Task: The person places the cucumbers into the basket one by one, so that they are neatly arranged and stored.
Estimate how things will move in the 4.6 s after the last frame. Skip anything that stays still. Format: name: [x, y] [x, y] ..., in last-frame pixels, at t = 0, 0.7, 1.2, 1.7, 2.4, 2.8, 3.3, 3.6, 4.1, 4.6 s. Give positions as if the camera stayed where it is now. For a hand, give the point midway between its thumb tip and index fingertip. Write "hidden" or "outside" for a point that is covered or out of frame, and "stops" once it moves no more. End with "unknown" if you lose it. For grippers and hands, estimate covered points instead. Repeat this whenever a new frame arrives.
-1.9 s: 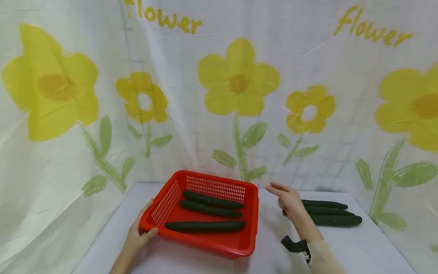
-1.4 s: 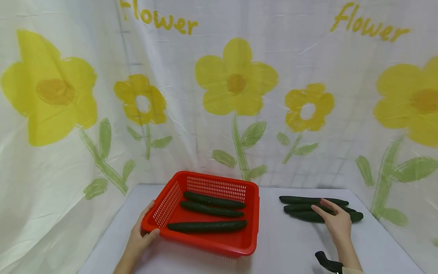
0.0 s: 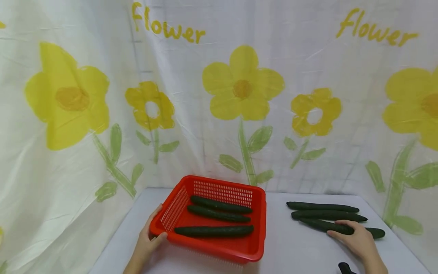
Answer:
dark green cucumber: [342, 229] [343, 231] [342, 231] [343, 219] [317, 203] [305, 199] [286, 196] [276, 195] [258, 194] [252, 192]
right hand: [330, 226] [330, 228] [329, 227] [333, 216] [309, 202] [294, 197] [275, 194] [263, 194] [245, 194] [240, 192]

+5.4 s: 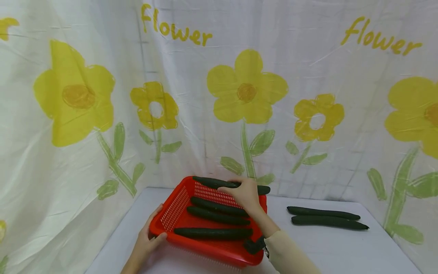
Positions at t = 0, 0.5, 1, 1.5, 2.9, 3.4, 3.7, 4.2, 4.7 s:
dark green cucumber: [231, 186] [219, 194] [221, 203] [219, 210] [216, 222] stops
right hand: [219, 186] [208, 194] [210, 203] [208, 211] [206, 204] [230, 200] [250, 200] [290, 201] [319, 210]

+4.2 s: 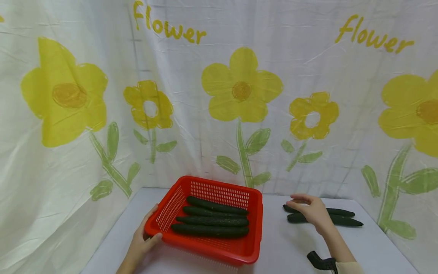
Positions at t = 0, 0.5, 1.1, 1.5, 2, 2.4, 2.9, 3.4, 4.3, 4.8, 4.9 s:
dark green cucumber: [324, 218] [324, 218] [325, 219] [328, 222] [330, 227] [330, 227] [330, 222] [320, 213] [299, 201] [266, 188] [261, 188]
right hand: [286, 200] [314, 207] [318, 216] [319, 220] [322, 224] [322, 224] [322, 219] [312, 210] [290, 199] [258, 188] [253, 187]

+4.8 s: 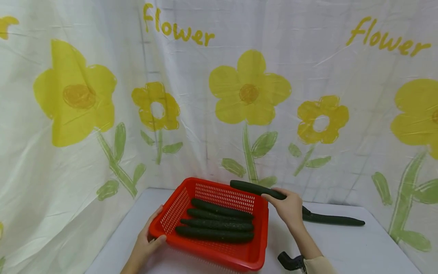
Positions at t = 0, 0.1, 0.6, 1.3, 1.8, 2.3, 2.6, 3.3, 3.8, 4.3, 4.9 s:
dark green cucumber: [272, 193] [267, 192] [247, 188] [223, 190] [224, 201] [221, 209] stops
right hand: [264, 191] [259, 190] [240, 187] [216, 190] [217, 199] [217, 195] [228, 189] [299, 198] [323, 211] [326, 224] [324, 219]

